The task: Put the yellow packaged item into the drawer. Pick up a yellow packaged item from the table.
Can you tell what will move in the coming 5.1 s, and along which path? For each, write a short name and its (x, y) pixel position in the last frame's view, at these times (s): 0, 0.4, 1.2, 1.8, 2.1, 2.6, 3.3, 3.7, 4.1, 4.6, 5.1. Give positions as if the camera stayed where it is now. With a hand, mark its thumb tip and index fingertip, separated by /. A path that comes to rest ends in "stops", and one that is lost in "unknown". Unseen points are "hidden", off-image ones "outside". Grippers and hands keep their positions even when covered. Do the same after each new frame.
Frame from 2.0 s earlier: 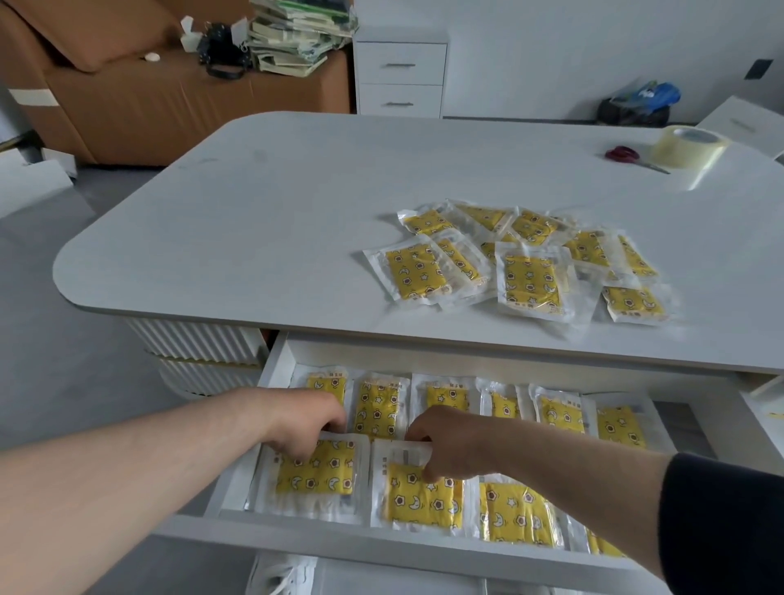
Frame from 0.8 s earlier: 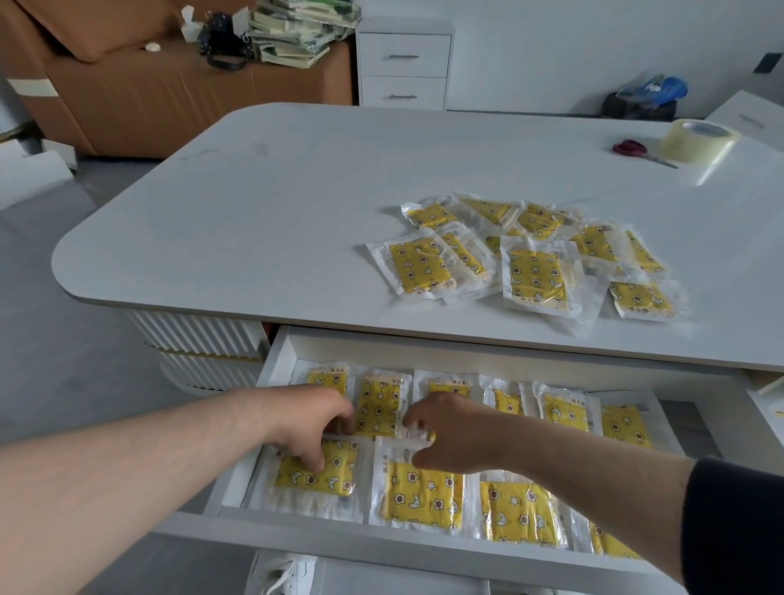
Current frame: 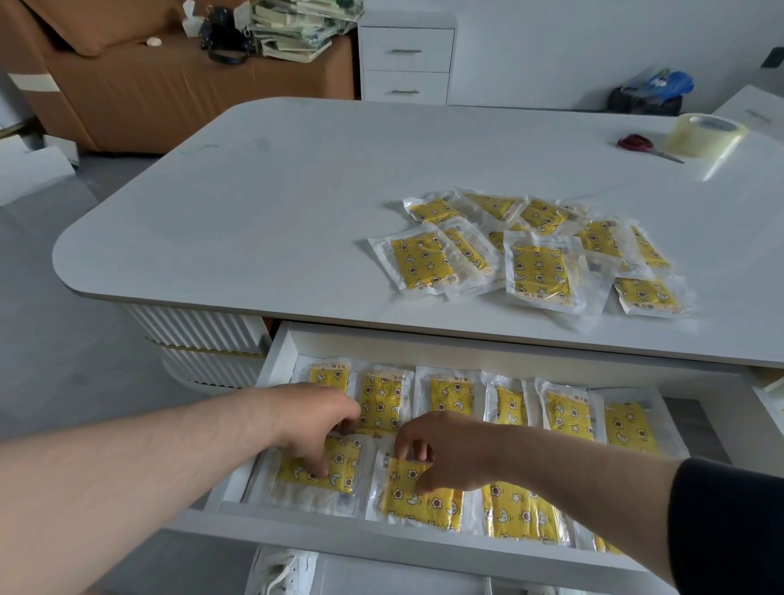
bunch of yellow patterned packets: (421, 260) (421, 260) (421, 260) (421, 260) (421, 260) (421, 260) (416, 264) (409, 272) (404, 267) (427, 227) (460, 244)
bunch of yellow patterned packets: (541, 271) (541, 271) (541, 271) (541, 271) (541, 271) (541, 271) (536, 271) (548, 272) (565, 257) (630, 219) (715, 231)
left hand: (328, 476)/(346, 433) (337, 466)/(359, 420) (334, 460)/(347, 437) (330, 481)/(355, 428) (329, 476)/(355, 431) (429, 281)/(409, 297) (431, 263)/(371, 253) (419, 281)/(389, 261) (414, 278)/(406, 262) (429, 237)/(429, 227) (482, 246)/(423, 227)
right hand: (409, 486)/(392, 453) (407, 470)/(384, 428) (479, 446)/(473, 443) (401, 490)/(395, 429) (405, 485)/(391, 420) (526, 271)/(531, 292) (531, 264)/(582, 254) (552, 275)/(583, 273) (569, 256)/(577, 244) (641, 221)/(645, 207) (731, 231)/(741, 216)

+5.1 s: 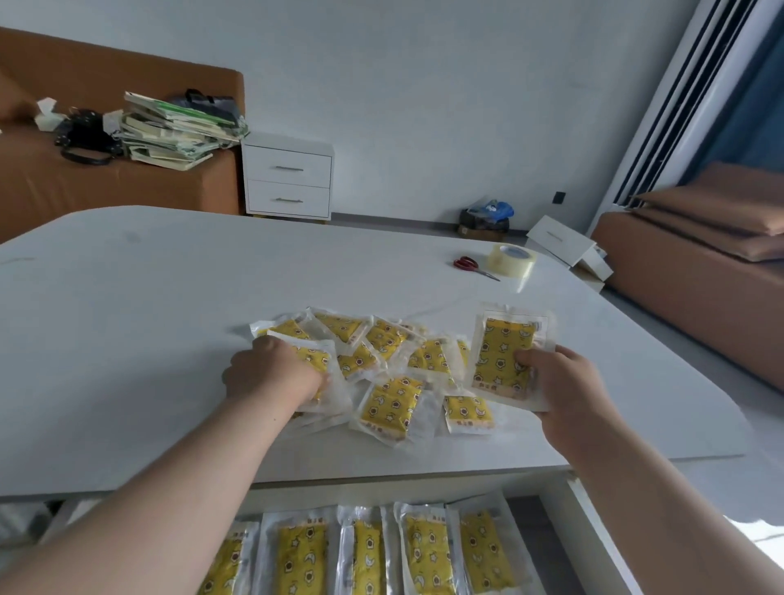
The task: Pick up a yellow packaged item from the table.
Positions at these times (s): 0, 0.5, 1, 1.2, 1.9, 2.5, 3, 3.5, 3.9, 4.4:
bunch of yellow patterned packets: (306, 372) (303, 367) (267, 372) (232, 350) (61, 352) (104, 359) (184, 391) (269, 435) (305, 465) outside
bunch of yellow patterned packets: (506, 356) (507, 353) (466, 359) (426, 385) (388, 405) (406, 396) (473, 382) (507, 404) (551, 401) outside
left hand: (327, 373)/(268, 355) (324, 391)/(270, 359) (282, 392)/(252, 360) (251, 368)/(239, 354) (140, 352)/(141, 341) (158, 348)/(167, 334) (216, 390)/(235, 373) (280, 431)/(295, 402) (313, 447)/(322, 429) outside
right hand: (515, 357)/(516, 346) (516, 358)/(515, 346) (476, 360)/(472, 349) (432, 390)/(434, 377) (382, 401)/(436, 386) (408, 403)/(424, 402) (472, 391)/(473, 387) (499, 420)/(487, 382) (528, 408)/(511, 399) (516, 583)/(502, 565)

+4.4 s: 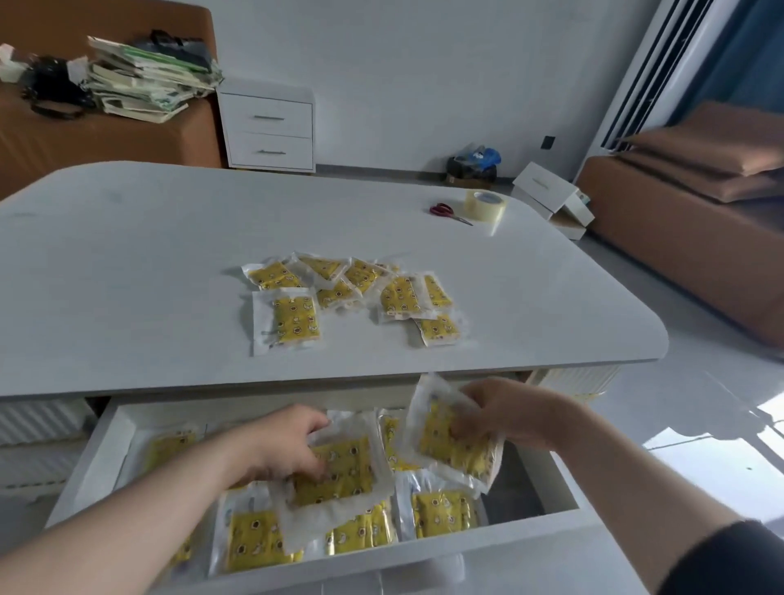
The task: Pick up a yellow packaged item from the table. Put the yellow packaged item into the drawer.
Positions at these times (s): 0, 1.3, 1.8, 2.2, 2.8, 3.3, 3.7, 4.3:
bunch of yellow patterned packets: (332, 471) (350, 513) (348, 513) (349, 514) (350, 512) (343, 508) (343, 508) hidden
bunch of yellow patterned packets: (453, 437) (440, 505) (441, 505) (441, 504) (441, 505) (437, 498) (437, 498) hidden
left hand: (327, 480)/(338, 455) (336, 477)/(358, 472) (340, 479)/(355, 482) (351, 509)/(354, 479) (358, 516)/(371, 485) (379, 468)/(381, 442) (286, 357)/(278, 351) (295, 338)/(302, 306)
right hand: (453, 440)/(444, 430) (435, 472)/(418, 465) (423, 496)/(411, 465) (424, 500)/(410, 464) (428, 514)/(421, 488) (408, 447)/(405, 437) (405, 368)/(403, 372) (390, 313)/(391, 286)

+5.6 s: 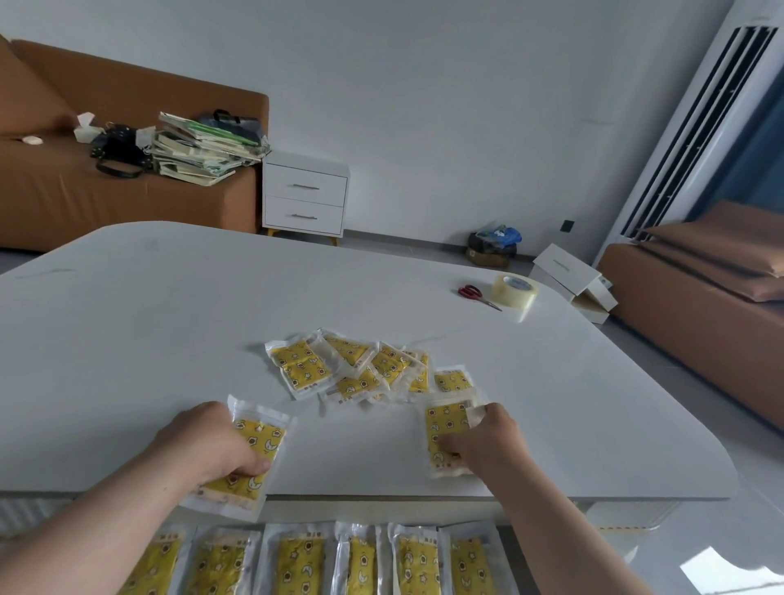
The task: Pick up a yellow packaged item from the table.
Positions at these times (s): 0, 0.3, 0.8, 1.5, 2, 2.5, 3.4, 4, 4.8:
bunch of yellow patterned packets: (243, 458) (237, 455) (263, 367) (287, 346) (303, 369) (314, 359) (336, 369) (343, 368) (325, 333)
bunch of yellow patterned packets: (448, 433) (464, 413) (496, 369) (464, 393) (458, 395) (458, 394) (458, 394) (463, 388) (497, 343)
left hand: (272, 470)/(233, 445) (255, 466)/(219, 444) (268, 368)/(270, 363) (293, 345)/(282, 337) (316, 368)/(284, 357) (321, 371)/(294, 344) (350, 368)/(313, 341) (352, 370)/(330, 351) (333, 320)/(341, 314)
right hand: (440, 438)/(469, 420) (456, 419)/(468, 406) (491, 370)/(504, 369) (456, 392)/(474, 398) (459, 394)/(473, 399) (455, 391)/(473, 399) (454, 391)/(475, 399) (451, 387)/(466, 386) (495, 340)/(505, 333)

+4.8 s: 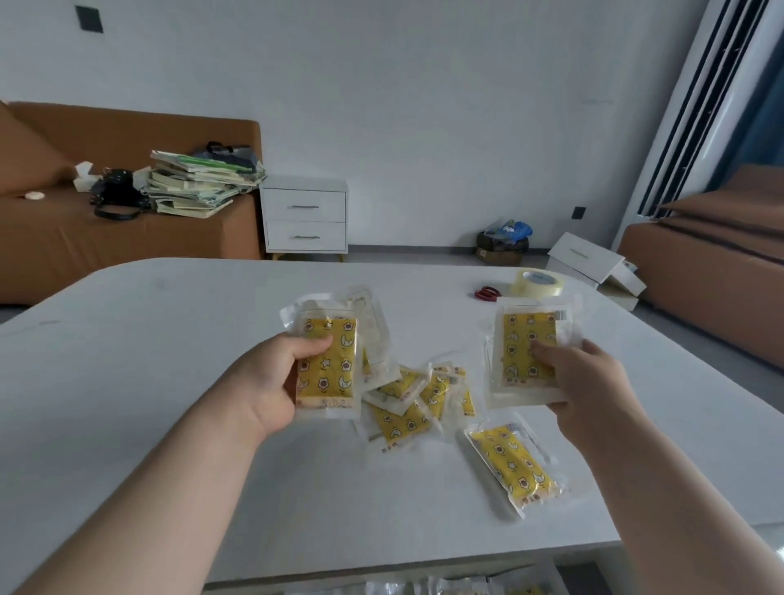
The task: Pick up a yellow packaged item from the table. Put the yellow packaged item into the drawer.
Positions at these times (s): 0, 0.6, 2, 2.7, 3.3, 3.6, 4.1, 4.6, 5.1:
bunch of yellow patterned packets: (328, 359) outside outside outside outside outside outside outside outside
bunch of yellow patterned packets: (530, 348) (446, 489) outside outside outside outside outside outside outside
left hand: (333, 344)/(343, 335) (175, 560)/(212, 507) outside outside/(128, 574) outside outside outside outside outside
right hand: (529, 346)/(540, 336) (447, 532)/(443, 502) outside outside outside outside outside outside outside

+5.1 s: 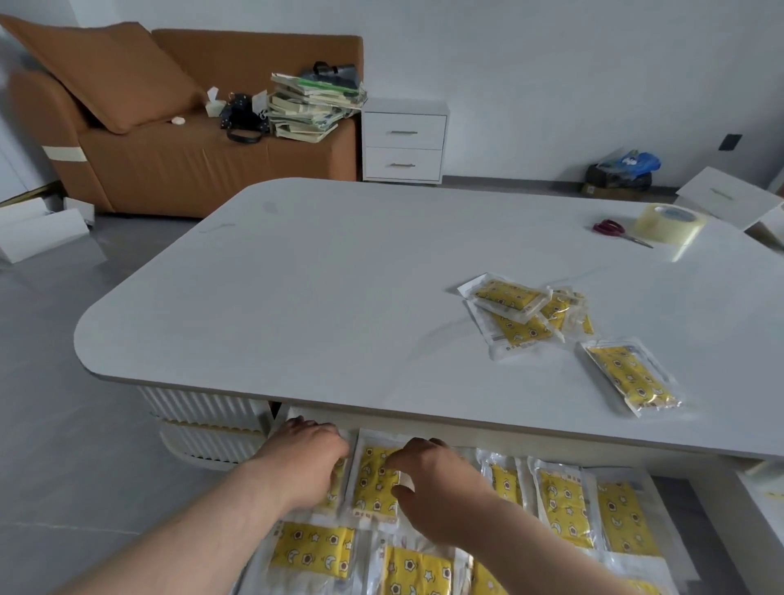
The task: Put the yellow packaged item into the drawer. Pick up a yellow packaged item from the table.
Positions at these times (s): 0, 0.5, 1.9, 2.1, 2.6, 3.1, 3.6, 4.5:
bunch of yellow patterned packets: (326, 476) (389, 496) hidden hidden hidden hidden hidden hidden
bunch of yellow patterned packets: (377, 481) (450, 471) (450, 471) (450, 471) hidden hidden hidden hidden
yellow patterned packet: (632, 375) (632, 375) (658, 332) (656, 318) (649, 315) (640, 319) (640, 314) (611, 314)
bunch of yellow patterned packets: (507, 296) (507, 296) (507, 296) (512, 295) (505, 304) (482, 298) (476, 323) (471, 321)
left hand: (322, 466)/(343, 459) (482, 423)/(487, 412) (493, 311)/(481, 325) (519, 290)/(490, 307) (539, 288)/(481, 297) (497, 301)/(478, 282) (491, 326)/(479, 313) (497, 323)/(475, 306)
right hand: (392, 478)/(380, 459) (577, 385)/(572, 401) (655, 331)/(661, 328) (657, 316)/(664, 312) (652, 317)/(660, 309) (646, 318)/(646, 310) (646, 314)/(642, 305) (615, 317)/(620, 314)

